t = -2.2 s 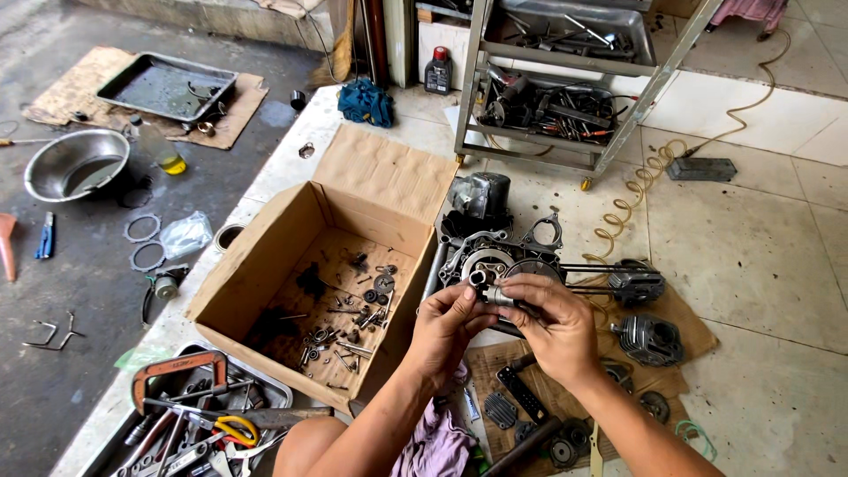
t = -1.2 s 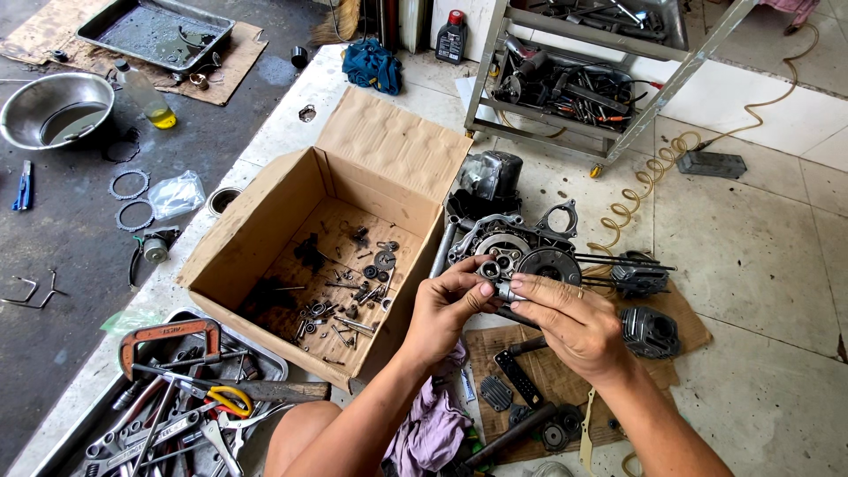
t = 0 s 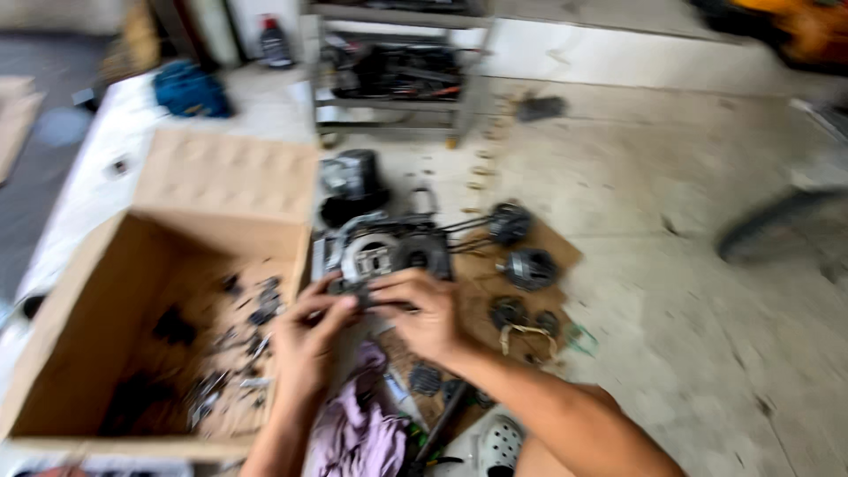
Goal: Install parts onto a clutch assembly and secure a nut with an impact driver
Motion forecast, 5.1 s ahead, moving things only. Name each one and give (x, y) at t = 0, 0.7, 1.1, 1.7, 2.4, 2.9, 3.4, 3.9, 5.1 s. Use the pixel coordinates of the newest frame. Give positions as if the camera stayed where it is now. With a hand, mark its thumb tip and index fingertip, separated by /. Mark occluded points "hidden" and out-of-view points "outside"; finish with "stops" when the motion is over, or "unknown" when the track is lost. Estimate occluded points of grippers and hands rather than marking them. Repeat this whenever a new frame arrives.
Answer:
large grey metal socket: (339, 289) (309, 297) (294, 302) (231, 287) (235, 288) (240, 285) (246, 284) (266, 280) (305, 275)
small steel socket: (364, 298) hidden hidden (403, 269) (380, 261) (379, 265) (379, 265) (375, 266) hidden
left hand: (362, 306)/(366, 312) (416, 294)/(401, 284) (322, 288)/(307, 280) (249, 275)/(227, 260) (250, 283)/(229, 263) (258, 277)/(234, 259) (266, 275)/(243, 257) (285, 273)/(265, 255) (324, 271)/(309, 255)
right hand: (373, 304)/(371, 298) (356, 326)/(355, 300) (351, 336)/(351, 311) (399, 281)/(414, 271) (391, 272)/(380, 258) (392, 271)/(377, 264) (384, 274)/(374, 252) (384, 273)/(381, 258) (379, 273)/(379, 265)

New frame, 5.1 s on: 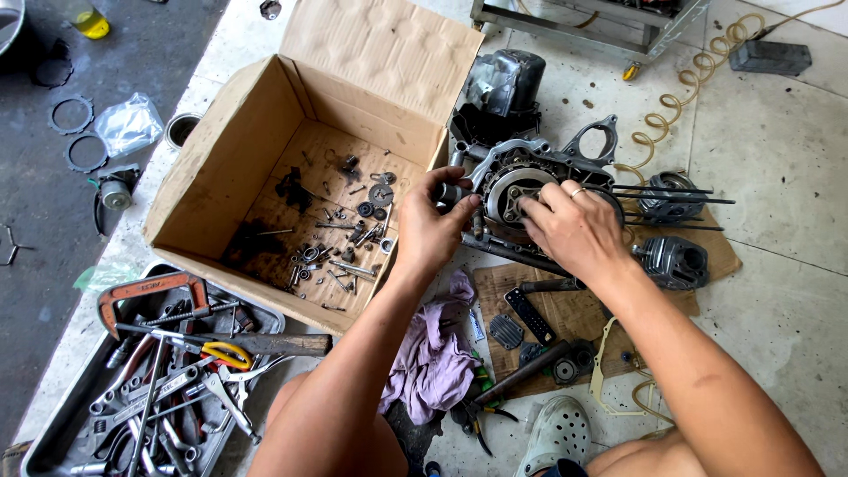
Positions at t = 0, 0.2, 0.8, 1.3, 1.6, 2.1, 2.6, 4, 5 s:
small steel socket: hidden hidden hidden (516, 213) (515, 213) (514, 213) (501, 213) hidden (572, 264)
left hand: (473, 197)/(459, 171) (471, 196)/(456, 171) (476, 196)/(462, 171) (474, 196)/(461, 170) (471, 195)/(458, 170) (467, 196)/(452, 171) (461, 196)/(449, 169) (472, 217)/(455, 163) (505, 255)/(507, 210)
right hand: (527, 218)/(530, 209) (522, 222)/(526, 200) (519, 217)/(532, 206) (530, 218)/(532, 209) (527, 221)/(532, 213) (523, 219)/(541, 208) (525, 217)/(532, 208) (522, 206)/(530, 205) (595, 252)/(590, 232)

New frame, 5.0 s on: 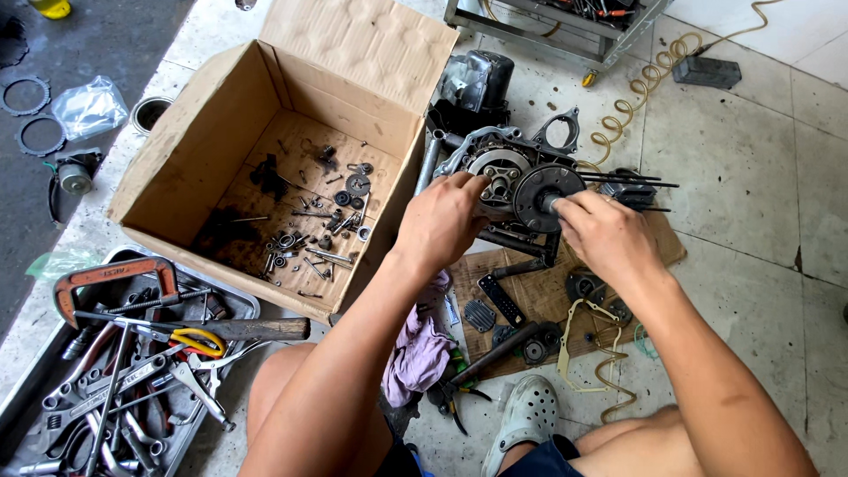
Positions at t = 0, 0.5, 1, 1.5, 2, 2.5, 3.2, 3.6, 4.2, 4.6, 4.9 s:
small steel socket: (551, 203) (550, 204) hidden hidden hidden hidden hidden (564, 222) stops
yellow and black cordless impact driver: hidden hidden outside outside outside outside outside (149, 422) (768, 325) (651, 291) (634, 280)
left hand: (485, 228)/(486, 185) (477, 222)/(477, 190) (193, 379)/(168, 356) outside outside outside outside (67, 440)/(53, 460) (575, 207)/(564, 174) (550, 239)/(563, 204) (560, 230)/(562, 205)
right hand: (564, 225)/(559, 208) (560, 226)/(558, 212) (442, 275)/(427, 257) (312, 310)/(284, 267) (311, 313)/(302, 272) (317, 317)/(307, 272) (292, 324)/(272, 283) (158, 467)/(99, 406) (634, 318)/(643, 281) (615, 299)/(628, 277) (613, 289)/(616, 279)

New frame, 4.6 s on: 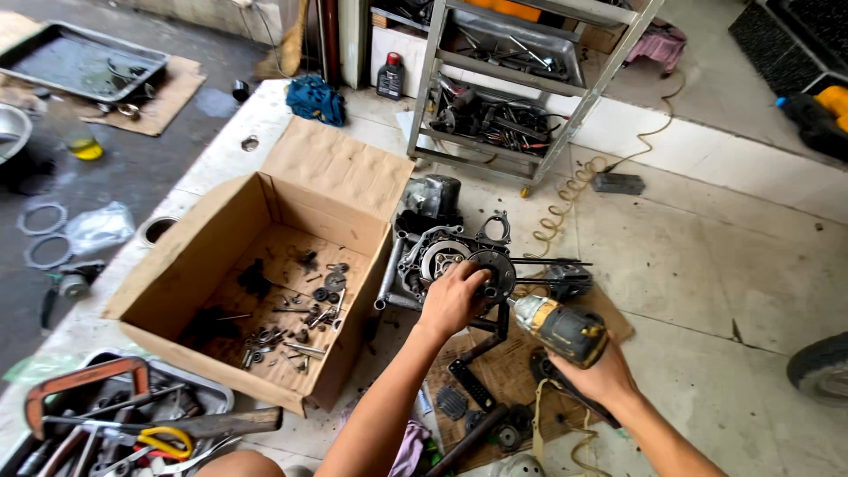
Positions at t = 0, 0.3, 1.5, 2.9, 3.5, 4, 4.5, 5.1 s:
yellow and black cordless impact driver: (567, 338) (550, 328) (528, 288) (532, 293) (533, 290) (555, 311) (617, 335) (622, 352)
left hand: (486, 303)/(490, 273) (494, 296)/(492, 275) (506, 241)/(493, 267) (509, 240)/(494, 265) (507, 238)/(491, 264) (507, 304)/(512, 275) (456, 381)/(454, 384) (442, 379)/(443, 374)
right hand: (548, 352)/(555, 333) (543, 342)/(544, 334) (564, 304)/(547, 295) (559, 312)/(554, 302) (559, 308)/(544, 290) (546, 331)/(553, 314) (586, 351)/(589, 333) (598, 372)/(600, 358)

